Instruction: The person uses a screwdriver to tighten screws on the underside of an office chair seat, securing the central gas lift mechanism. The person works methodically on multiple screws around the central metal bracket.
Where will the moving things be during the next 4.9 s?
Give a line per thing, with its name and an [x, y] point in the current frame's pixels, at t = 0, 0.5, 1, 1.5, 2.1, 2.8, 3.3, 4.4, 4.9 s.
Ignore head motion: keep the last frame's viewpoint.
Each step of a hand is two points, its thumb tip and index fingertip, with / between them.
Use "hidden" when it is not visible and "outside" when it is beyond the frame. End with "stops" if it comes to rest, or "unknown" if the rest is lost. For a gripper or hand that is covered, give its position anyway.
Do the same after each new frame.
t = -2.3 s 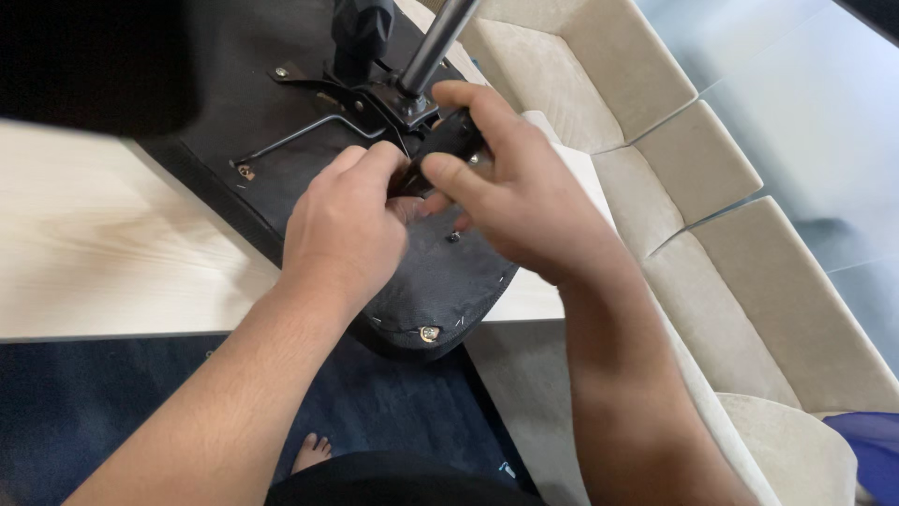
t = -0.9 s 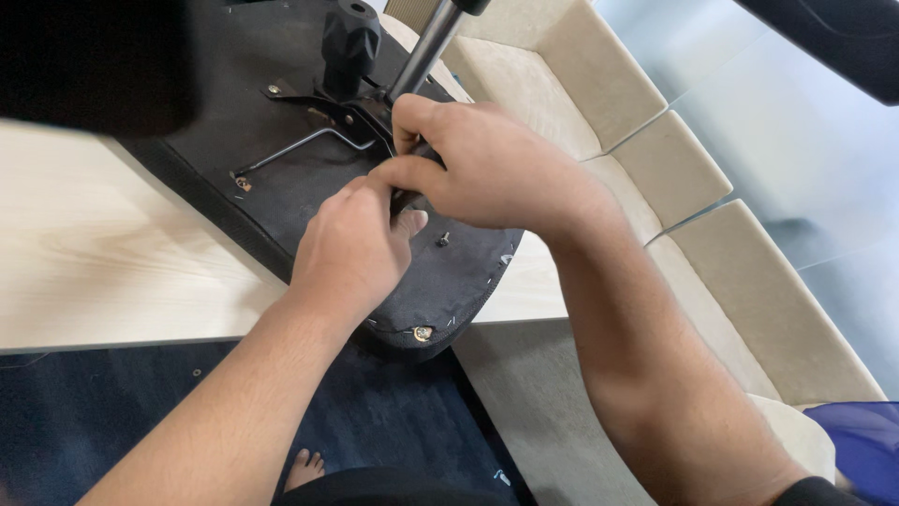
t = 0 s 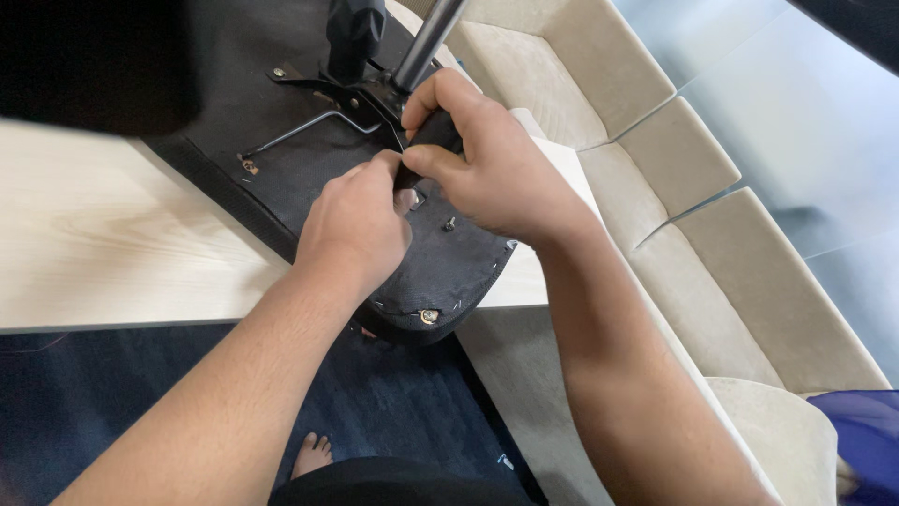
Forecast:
black-handled screwdriver: [421, 152] [422, 163] [423, 155] [417, 146] [420, 150] [417, 163] [399, 162] [375, 171] [394, 167]
left hand: [409, 199]/[400, 179] [391, 211]/[399, 179] [407, 199]/[395, 171] [386, 182]/[396, 157] [385, 186]/[392, 179] [418, 203]/[403, 180] [370, 260]/[357, 225] [353, 241]/[360, 239] [356, 243]/[363, 236]
right hand: [410, 158]/[419, 128] [404, 167]/[415, 111] [403, 162]/[421, 90] [409, 157]/[422, 90] [403, 159]/[428, 110] [419, 169]/[416, 147] [408, 163]/[389, 121] [365, 164]/[350, 113] [395, 176]/[378, 96]

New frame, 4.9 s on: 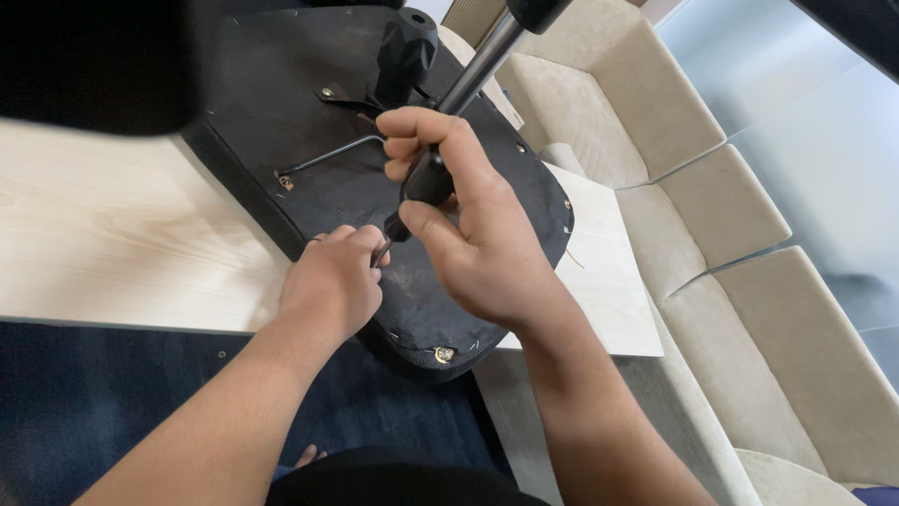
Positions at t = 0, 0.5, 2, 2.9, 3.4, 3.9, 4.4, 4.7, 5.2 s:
black-handled screwdriver: [413, 200] [432, 207] [415, 212] [413, 212] [415, 210] [407, 213] [410, 213] [414, 212] [417, 209]
right hand: [408, 215]/[398, 138] [448, 222]/[444, 162] [428, 208]/[445, 179] [429, 209]/[436, 183] [435, 207]/[433, 172] [416, 206]/[438, 175] [430, 216]/[435, 178] [427, 203]/[446, 172] [428, 194]/[452, 180]

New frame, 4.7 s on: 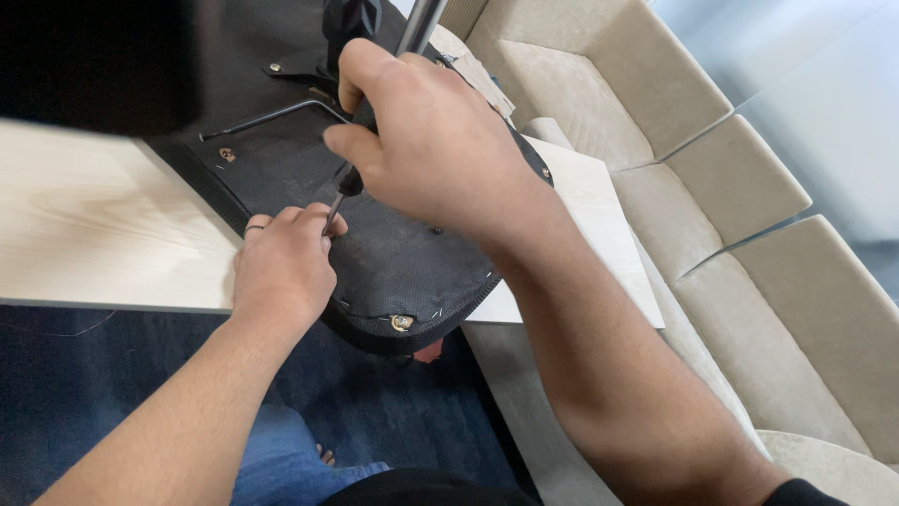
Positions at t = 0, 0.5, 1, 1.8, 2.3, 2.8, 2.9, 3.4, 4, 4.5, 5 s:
right hand: [346, 141]/[363, 105] [347, 132]/[375, 117] [359, 132]/[391, 110] [341, 152]/[367, 111] [335, 157]/[352, 133] [375, 159]/[353, 111] [359, 151]/[356, 109] [376, 148]/[368, 97] [350, 135]/[379, 106] [345, 145]/[356, 109] [375, 162]/[350, 101]

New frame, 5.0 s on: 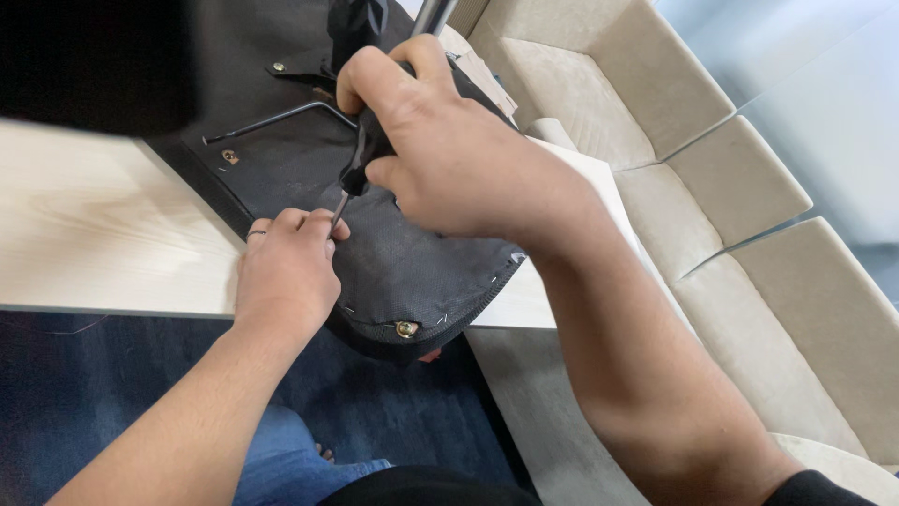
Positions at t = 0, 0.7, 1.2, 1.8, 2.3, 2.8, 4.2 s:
black-handled screwdriver: [361, 159] [380, 161] [376, 175] [362, 177] [359, 169] [372, 165] [367, 159]
right hand: [386, 166]/[362, 105] [394, 152]/[408, 104] [367, 140]/[404, 132] [359, 145]/[391, 128] [360, 154]/[365, 116] [389, 158]/[376, 113] [378, 153]/[365, 107]

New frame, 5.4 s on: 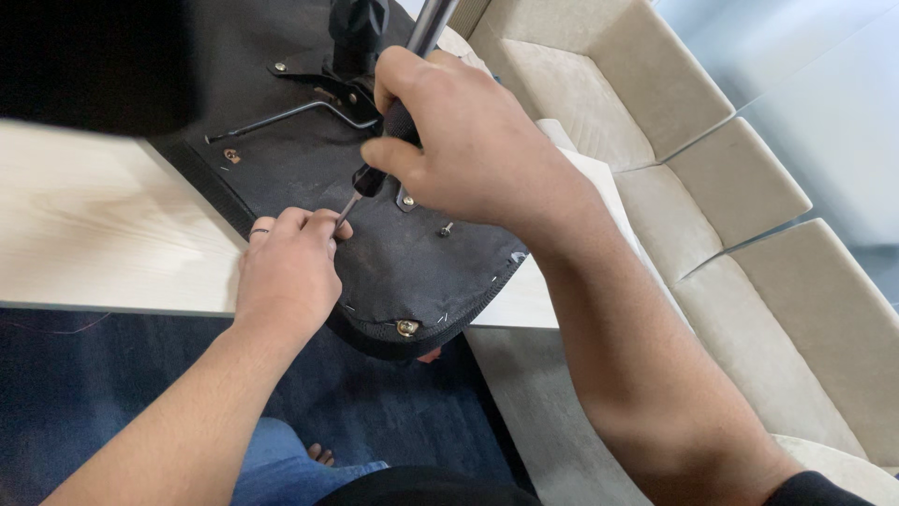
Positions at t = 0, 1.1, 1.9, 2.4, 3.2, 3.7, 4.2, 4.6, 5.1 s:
black-handled screwdriver: [379, 163] [375, 168] [378, 169] [376, 166] [375, 158] [360, 167] [359, 139] [375, 124] [361, 129]
left hand: [332, 241]/[340, 231] [327, 243]/[337, 230] [327, 245]/[340, 233] [329, 243]/[342, 234] [329, 242]/[340, 235] [381, 212]/[342, 171] [361, 165]/[355, 127] [372, 161]/[372, 130] [368, 164]/[366, 130]
right hand: [376, 146]/[394, 107] [370, 144]/[400, 117] [375, 133]/[409, 120] [377, 149]/[394, 117] [360, 129]/[400, 110] [342, 132]/[367, 108] [350, 127]/[342, 82] [359, 112]/[367, 66] [350, 120]/[358, 67]

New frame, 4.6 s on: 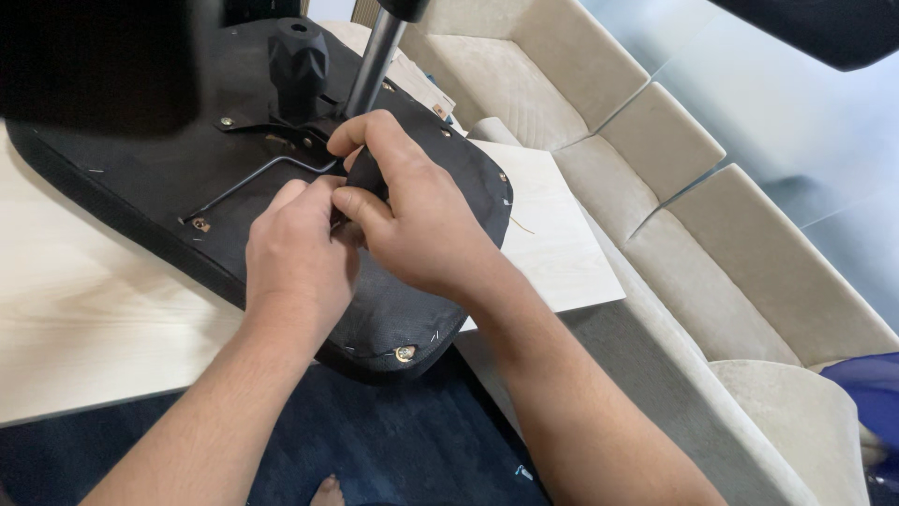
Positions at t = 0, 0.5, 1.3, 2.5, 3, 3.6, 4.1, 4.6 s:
black-handled screwdriver: [353, 194] [341, 201] [340, 205] [345, 214] [348, 217] stops
left hand: [353, 224]/[348, 194] [350, 229]/[342, 196] [344, 235]/[342, 194] [342, 243]/[337, 223] [338, 242]/[325, 224] [342, 244]/[339, 223] [347, 242]/[342, 221] [357, 248]/[335, 224]
right hand: [340, 192]/[340, 148] [331, 200]/[332, 150] [326, 206]/[320, 146] [333, 227]/[325, 168] [345, 233]/[331, 167] [346, 231]/[335, 170] [352, 230]/[341, 170] [351, 233]/[347, 174]

